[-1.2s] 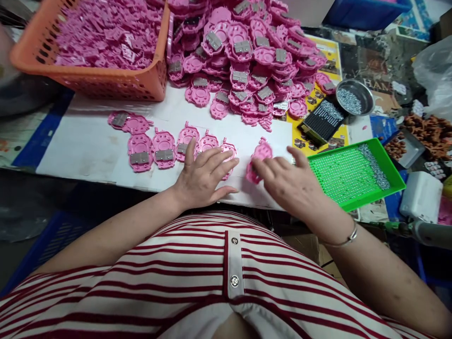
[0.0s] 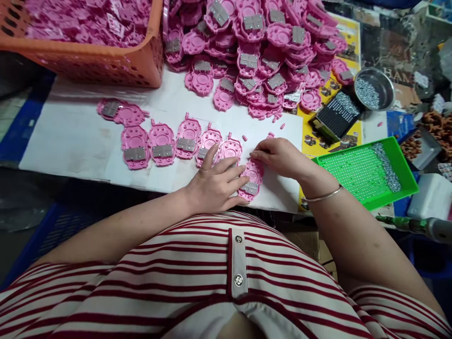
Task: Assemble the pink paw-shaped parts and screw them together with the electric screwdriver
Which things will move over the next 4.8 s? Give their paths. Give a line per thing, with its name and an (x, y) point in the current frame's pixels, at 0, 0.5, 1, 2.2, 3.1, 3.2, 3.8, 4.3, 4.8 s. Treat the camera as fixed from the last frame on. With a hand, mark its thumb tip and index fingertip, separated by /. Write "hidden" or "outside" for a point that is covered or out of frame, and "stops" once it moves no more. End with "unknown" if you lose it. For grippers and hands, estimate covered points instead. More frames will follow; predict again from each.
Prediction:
pink paw-shaped part with grey plate: (251, 178) (252, 179) (250, 182) (248, 163) (247, 161) stops
pink paw-shaped part with grey plate: hidden hidden hidden (319, 124) (269, 176) (269, 176) (270, 180) (265, 184) (264, 181)
small pink peg: (251, 154) (249, 157) (246, 160) (248, 142) stops
left hand: (248, 199)/(249, 179) (248, 199)/(249, 179) (248, 196)/(249, 179) (244, 180)/(244, 160) (261, 202)/(264, 178) (262, 201)/(267, 182) (262, 201)/(270, 184) (266, 206)/(264, 189) (261, 199)/(265, 187)
right hand: (251, 153)/(255, 160) (250, 154)/(253, 159) (248, 155)/(252, 154) (322, 140)/(324, 127) (285, 173)/(288, 158) (300, 159)/(302, 145) (273, 192)/(283, 199) (285, 118)/(284, 124) (279, 131)/(278, 128)

